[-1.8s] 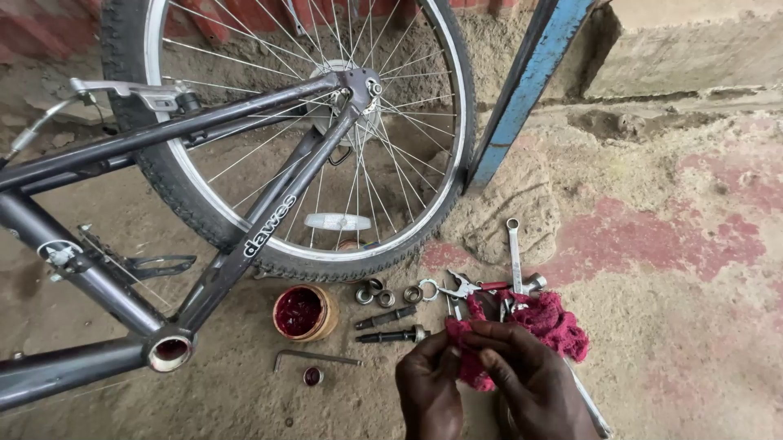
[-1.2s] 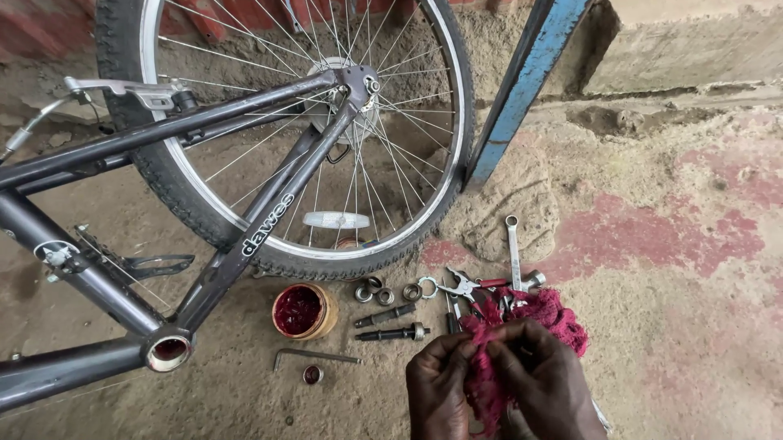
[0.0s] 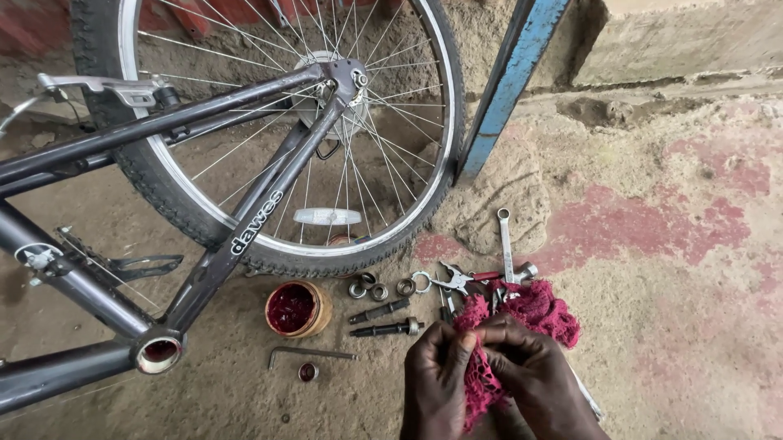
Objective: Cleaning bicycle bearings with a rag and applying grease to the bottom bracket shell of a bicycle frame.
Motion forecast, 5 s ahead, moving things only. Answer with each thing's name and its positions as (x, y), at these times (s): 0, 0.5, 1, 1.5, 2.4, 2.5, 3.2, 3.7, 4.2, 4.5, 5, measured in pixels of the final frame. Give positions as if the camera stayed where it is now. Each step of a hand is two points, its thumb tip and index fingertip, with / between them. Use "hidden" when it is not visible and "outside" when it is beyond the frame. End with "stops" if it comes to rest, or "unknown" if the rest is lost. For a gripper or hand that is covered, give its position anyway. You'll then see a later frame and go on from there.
pink knitted rag: (477, 364) (468, 355) (459, 299) (450, 326) (488, 309) (611, 238) (549, 269) stops
left hand: (473, 337)/(468, 360) (460, 310)/(472, 319) (443, 276)/(440, 262) (433, 293)/(430, 294) (395, 286)/(423, 292) (402, 278)/(433, 278) (471, 319)/(453, 267) (471, 316)/(455, 263) (446, 305)/(450, 291) (621, 332)/(602, 296) outside
right hand: (479, 356)/(469, 348) (472, 315)/(456, 324) (456, 265)/(451, 263) (451, 303)/(444, 300) (501, 327)/(493, 342) (589, 261)/(606, 268) (500, 333)/(495, 313) (496, 325)/(495, 310) (519, 295)/(505, 298) (587, 339)/(582, 325) outside

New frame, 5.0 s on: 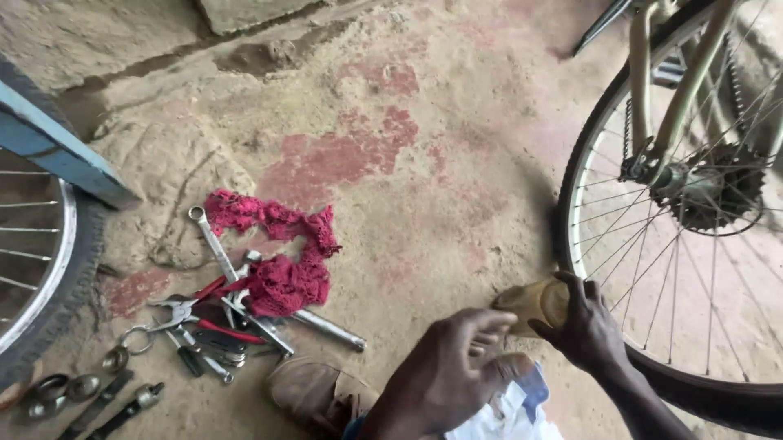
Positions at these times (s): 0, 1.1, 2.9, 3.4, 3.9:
translucent plastic jar: (536, 307) outside outside outside outside
round brown jar lid: hidden outside (182, 219) stops
bunch of bearings and small parts with red pulley: hidden hidden (89, 414) (92, 411) outside
left hand: (532, 358)/(508, 321) outside outside unknown
right hand: (535, 326)/(561, 271) outside (94, 348)/(27, 371) (93, 340)/(22, 350) (55, 360)/outside

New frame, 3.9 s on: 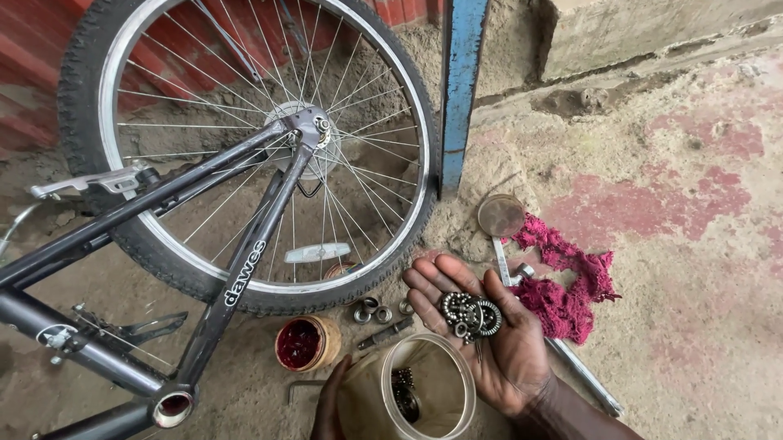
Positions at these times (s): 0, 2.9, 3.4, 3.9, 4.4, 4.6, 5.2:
translucent plastic jar: (406, 391) (445, 368) (518, 282) (668, 317) (683, 317) (689, 326) (689, 326)
bunch of bearings and small parts with red pulley: (471, 317) (514, 326) (618, 263) outside outside outside (504, 340)
left hand: (374, 404)/(351, 360) (465, 372)/(443, 331) (589, 264)/(550, 240) (660, 326)/(649, 298) (649, 347)/(637, 295) (643, 275)/(652, 267) (459, 320)/(473, 269)
right hand: (493, 268)/(441, 260) (506, 293)/(488, 299) (621, 229)/(608, 219) outside outside outside/(767, 211) (598, 287)/(506, 278)

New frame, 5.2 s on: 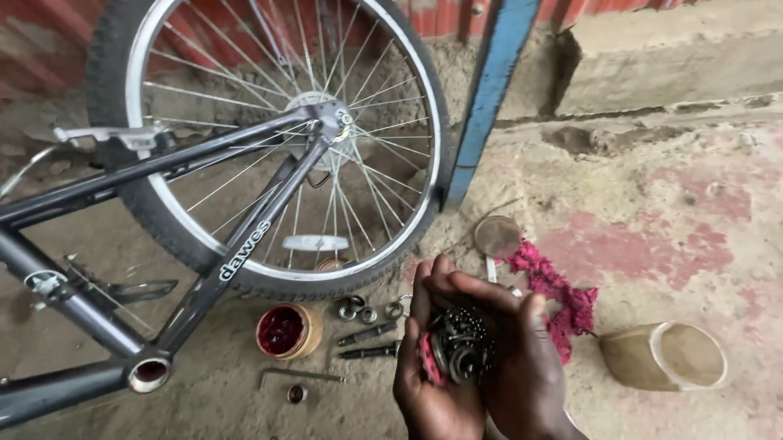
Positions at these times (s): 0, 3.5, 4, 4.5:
bunch of bearings and small parts with red pulley: (456, 348) hidden (411, 386) (404, 371)
right hand: (553, 297)/(463, 283) (484, 279)/(439, 281) (488, 258)/(461, 274) (462, 238)/(458, 237)

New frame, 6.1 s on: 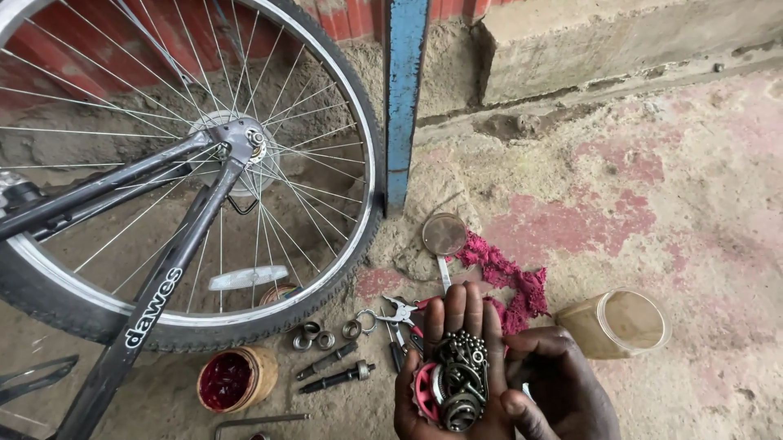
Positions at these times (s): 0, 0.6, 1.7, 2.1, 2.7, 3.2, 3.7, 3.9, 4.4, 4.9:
bunch of bearings and small parts with red pulley: (451, 381) (442, 350) (415, 359) (415, 365) (498, 373) (542, 358) (560, 357) (575, 354) (575, 346) (563, 346)
left hand: (415, 363)/(440, 306) (393, 327)/(428, 345) (366, 335)/(389, 335) (363, 342)/(389, 338) (449, 339)/(483, 333) (494, 324)/(536, 320) (510, 323)/(562, 306) (522, 327)/(576, 303) (516, 322)/(593, 296) (493, 321)/(565, 283)
right hand: (507, 399)/(511, 347) (527, 310)/(475, 288) (533, 298)/(490, 270) (544, 299)/(497, 267) (644, 299)/(626, 292) (654, 284)/(629, 296) (653, 308)/(644, 296) (681, 335)/(630, 306) (566, 352)/(570, 296) (651, 321)/(590, 283)

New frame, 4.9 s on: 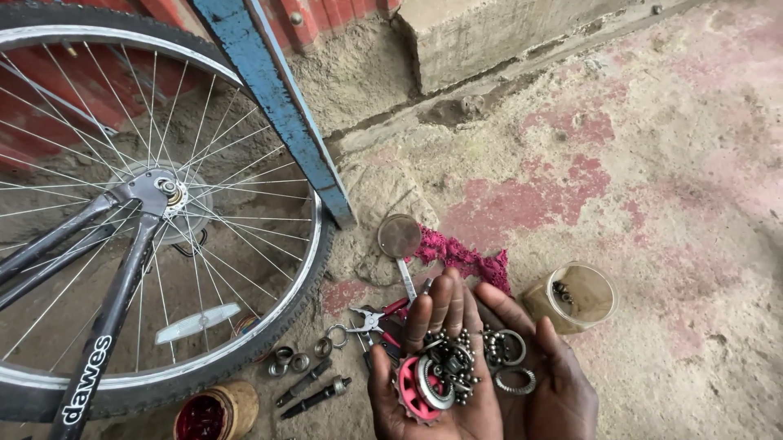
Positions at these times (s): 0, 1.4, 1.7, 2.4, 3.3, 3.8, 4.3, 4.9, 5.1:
bunch of bearings and small parts with red pulley: (437, 374) (427, 382) (428, 381) (427, 384) (439, 387) (436, 387) (435, 381) (406, 389) (370, 391)
left hand: (376, 353)/(428, 309) (366, 359)/(403, 320) (369, 359)/(409, 319) (367, 361)/(408, 326) (381, 361)/(426, 328) (383, 361)/(424, 325) (382, 360)/(423, 322) (356, 364)/(390, 323) (325, 371)/(352, 329)
right hand: (543, 325)/(479, 294) (506, 350)/(492, 304) (491, 350)/(493, 310) (515, 330)/(491, 298) (537, 301)/(522, 281) (582, 259)/(569, 250) (568, 272)/(562, 265) (544, 316)/(526, 312) (449, 401)/(442, 385)

